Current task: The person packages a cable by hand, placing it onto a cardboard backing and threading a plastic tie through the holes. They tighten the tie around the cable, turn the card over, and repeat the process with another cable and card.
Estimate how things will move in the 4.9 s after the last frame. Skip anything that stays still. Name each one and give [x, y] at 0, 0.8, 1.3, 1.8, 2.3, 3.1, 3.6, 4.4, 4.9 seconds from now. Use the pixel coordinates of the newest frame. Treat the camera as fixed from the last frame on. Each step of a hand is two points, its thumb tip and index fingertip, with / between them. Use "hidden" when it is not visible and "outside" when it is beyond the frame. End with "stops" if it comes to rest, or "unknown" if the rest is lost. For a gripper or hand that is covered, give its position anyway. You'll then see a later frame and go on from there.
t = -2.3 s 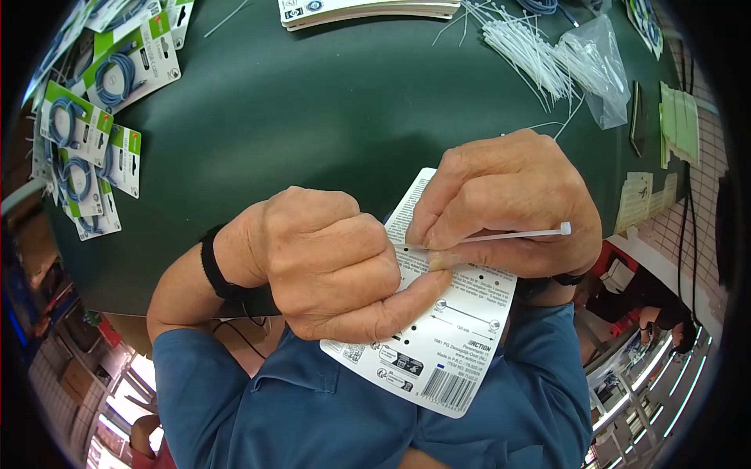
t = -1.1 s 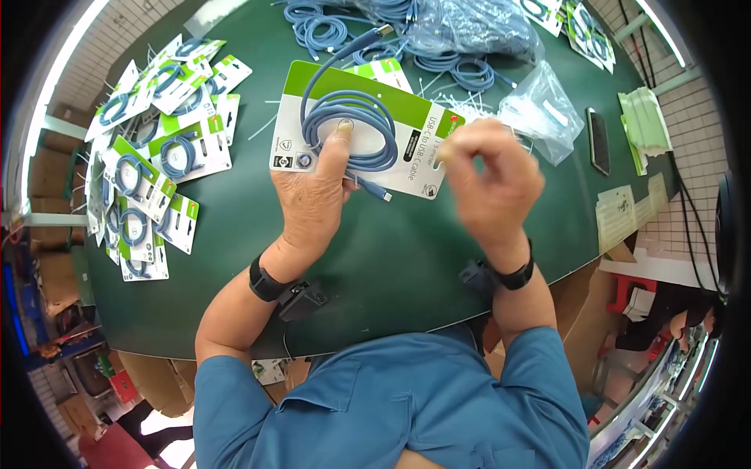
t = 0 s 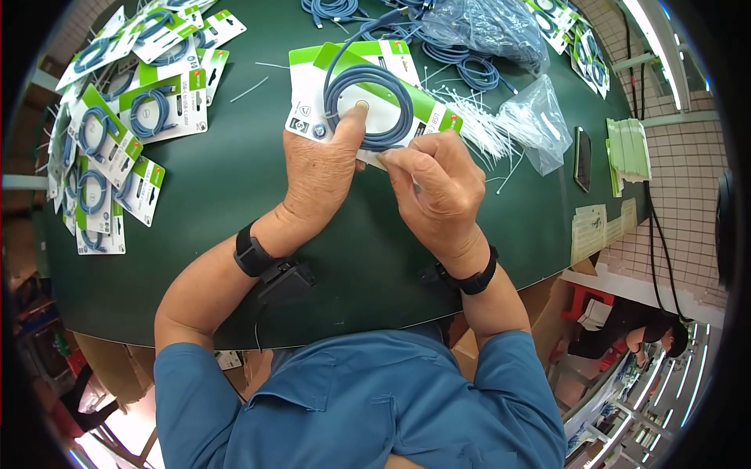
green and white backing card: [370, 108] [371, 104] [378, 105] [401, 104] [434, 93] [421, 59] [420, 68] [424, 63] [430, 63]
coiled blue cable: [367, 106] [370, 105] [372, 103] [395, 103] [435, 78] [423, 54] [417, 66] stops
white zip tie: [364, 164] [359, 177] [360, 197] [385, 176] [415, 152] [397, 154] [404, 157] [407, 179] [408, 185]
left hand: [364, 107]/[355, 94] [363, 104]/[354, 85] [365, 104]/[356, 85] [393, 109]/[378, 84] [415, 96]/[397, 66] [402, 68]/[386, 39] [398, 76]/[385, 44] [401, 68]/[387, 35] [409, 76]/[399, 41]
right hand: [388, 164]/[395, 157] [363, 184]/[371, 180] [359, 193]/[361, 189] [397, 163]/[397, 153] [418, 146]/[430, 138] [396, 134]/[408, 125] [401, 135]/[415, 130] [394, 152]/[414, 147] [393, 158]/[417, 158]

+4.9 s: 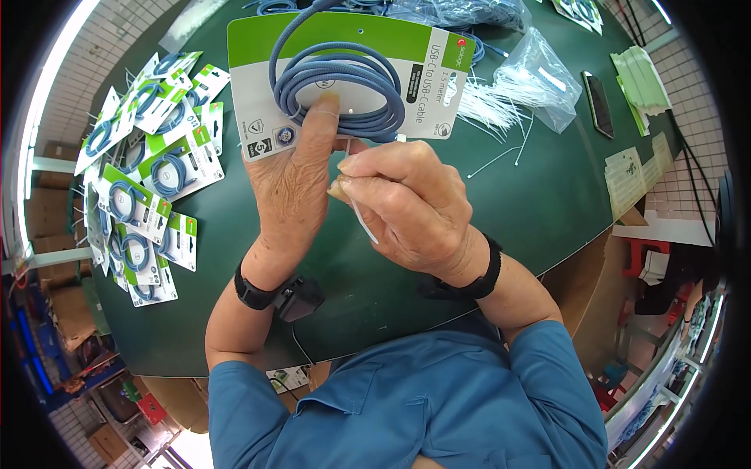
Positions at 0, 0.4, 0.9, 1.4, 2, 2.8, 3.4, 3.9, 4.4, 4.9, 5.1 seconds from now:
green and white backing card: [350, 82] [368, 98] [350, 101] [349, 103] [349, 101] [349, 104] [404, 93] [383, 88] [438, 124] [456, 142] [456, 142]
coiled blue cable: [340, 89] [368, 96] [356, 102] [356, 106] [360, 109] [365, 107] [404, 93] [383, 99] [426, 131] [446, 152] [444, 150]
white zip tie: [356, 204] [393, 108] [364, 107] [368, 146] [366, 154] [369, 168] [403, 149] [383, 141] [425, 176] [425, 194] [432, 193]
left hand: [332, 105]/[316, 75] [356, 121]/[350, 105] [342, 120]/[346, 105] [345, 124]/[344, 104] [346, 121]/[345, 106] [353, 129]/[356, 115] [392, 110]/[395, 103] [372, 100]/[372, 86] [419, 129]/[404, 97] [441, 149]/[429, 121] [441, 151]/[429, 122]
right hand: [343, 182]/[349, 181] [373, 133]/[394, 120] [373, 133]/[353, 120] [376, 173]/[345, 168] [380, 190]/[365, 175] [378, 153]/[368, 150] [423, 143]/[411, 130] [474, 89]/[481, 80] [515, 153]/[467, 124] [480, 154]/[443, 128] [486, 163]/[446, 128]

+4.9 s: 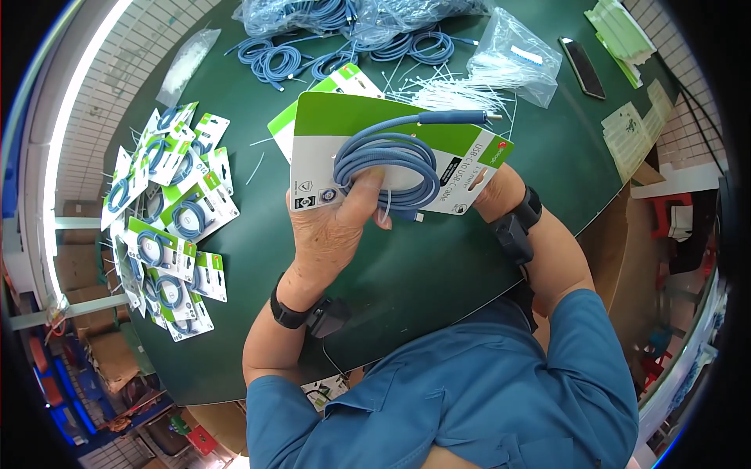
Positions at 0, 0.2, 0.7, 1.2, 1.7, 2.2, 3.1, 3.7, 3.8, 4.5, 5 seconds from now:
green and white backing card: [393, 158] [393, 158] [382, 162] [421, 147] [392, 146] [355, 183] [345, 201] [326, 197] [325, 195] [363, 182] [362, 185]
coiled blue cable: [386, 169] [384, 168] [380, 163] [414, 161] [378, 155] [343, 188] [341, 201] [328, 202] [328, 201] [355, 194] [355, 196]
white zip tie: [387, 206] [387, 205] [378, 200] [421, 133] [392, 167] [361, 210] [346, 214] [328, 208] [328, 206] [352, 199] [354, 203]
left hand: [378, 169]/[368, 145] [379, 170]/[368, 146] [376, 170]/[364, 142] [405, 161]/[401, 138] [382, 164]/[372, 139] [315, 209]/[254, 172] [329, 211]/[323, 173] [318, 206]/[311, 199] [318, 205]/[311, 198] [334, 196]/[330, 194] [336, 199]/[333, 198]
right hand: [429, 160]/[396, 143] [431, 168]/[390, 145] [396, 190]/[385, 146] [409, 107]/[422, 116] [431, 98]/[429, 101] [385, 162]/[378, 146] [355, 189]/[358, 180] [342, 191]/[344, 184] [343, 190]/[344, 182] [435, 120]/[438, 112] [433, 114]/[441, 111]

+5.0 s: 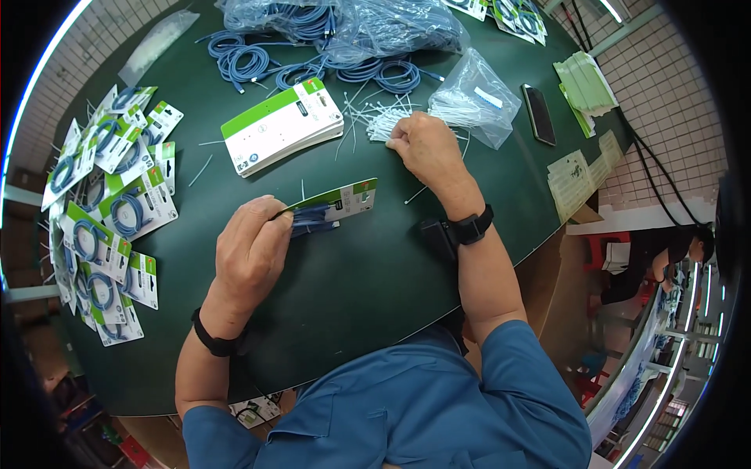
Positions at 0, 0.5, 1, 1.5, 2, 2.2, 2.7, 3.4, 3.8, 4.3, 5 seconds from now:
green and white backing card: [317, 209] [362, 212] [371, 220] [335, 228] [327, 236] [338, 229] [344, 228] stops
coiled blue cable: [309, 219] [351, 225] [360, 230] [328, 235] [320, 243] [331, 237] [335, 235] [340, 233] stops
white zip tie: [306, 226] [350, 231] [357, 236] [322, 241] [315, 249] [326, 244] [329, 241] [334, 238] [332, 239] [336, 238] hidden
white zip tie: hidden hidden hidden hidden hidden [381, 117] [365, 150] [350, 166] [334, 182] [335, 184] [333, 221]
left hand: [287, 220]/[286, 219] [322, 224]/[325, 220] [336, 226]/[336, 226] [307, 237]/[304, 231] [299, 247]/[298, 238] [307, 237]/[305, 234] unknown
right hand: [392, 142]/[399, 140] [421, 129]/[426, 132] [417, 144]/[422, 143] [363, 138]/[374, 128] [364, 135]/[367, 129] [373, 121]/[375, 120] [356, 134]/[356, 146] [343, 149]/[340, 153] [329, 170]/[330, 172] [328, 179]/[329, 180] [325, 193]/[322, 198]

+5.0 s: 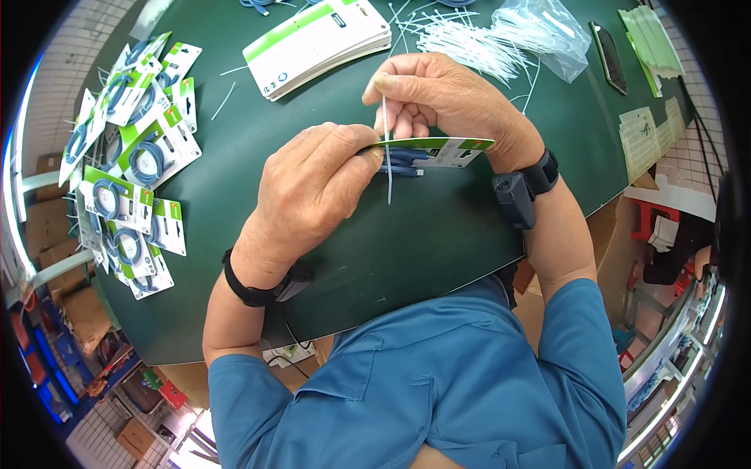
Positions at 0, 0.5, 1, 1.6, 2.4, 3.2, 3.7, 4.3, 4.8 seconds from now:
green and white backing card: [406, 152] [406, 161] [352, 169] [350, 180] [364, 182] [367, 191] [366, 192] [353, 193] [341, 188]
coiled blue cable: [399, 162] [399, 173] [341, 176] [348, 173] [361, 180] [365, 188] [363, 189] [350, 188] [339, 184]
white zip tie: hidden hidden [358, 197] [366, 193] [375, 201] [380, 209] [378, 211] [365, 212] [358, 207]
white zip tie: [386, 141] [394, 171] [327, 121] [327, 114] [347, 130] [339, 144] [335, 142] [344, 152] [331, 165]
left hand: [368, 160]/[368, 156] [364, 170]/[360, 171] [324, 158]/[318, 146] [327, 155]/[329, 142] [342, 163]/[343, 153] [349, 171]/[351, 165] [348, 172]/[349, 165] [332, 170]/[338, 156] [319, 168]/[332, 154]
right hand: [376, 102]/[371, 110] [371, 144]/[360, 139] [371, 104]/[370, 73] [361, 143]/[346, 131] [350, 131]/[351, 127] [334, 122]/[340, 124] [328, 126]/[335, 126] [342, 157]/[325, 151] [352, 178]/[327, 172]

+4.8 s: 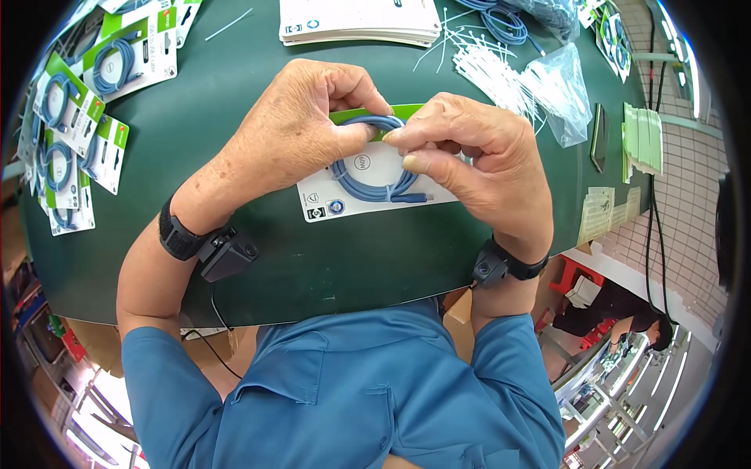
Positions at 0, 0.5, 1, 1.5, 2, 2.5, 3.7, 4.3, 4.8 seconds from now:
green and white backing card: [375, 164] [369, 144] [365, 142] [366, 146] [368, 145] [375, 157] [513, 192] [480, 192] [475, 172]
coiled blue cable: [374, 158] [366, 142] [363, 140] [364, 144] [361, 142] [364, 155] [482, 196] [461, 193] [458, 173]
white zip tie: [388, 193] [382, 182] [378, 180] [379, 183] [380, 182] [382, 198] [494, 238] hidden hidden
white zip tie: [397, 131] [399, 107] [398, 105] [392, 107] [379, 97] [384, 112] [472, 171] [457, 130] [443, 116]
left hand: [360, 129]/[378, 120] [346, 113]/[367, 95] [342, 110]/[363, 94] [344, 113]/[363, 99] [350, 112]/[365, 98] [349, 119]/[368, 106] [446, 155]/[498, 147] [418, 170]/[492, 157] [433, 174]/[477, 146]
right hand: [412, 158]/[392, 138] [401, 132]/[405, 126] [399, 128]/[410, 125] [387, 129]/[406, 130] [380, 119]/[369, 104] [382, 139]/[368, 121] [495, 130]/[467, 139] [466, 90]/[459, 109] [447, 78]/[445, 98]

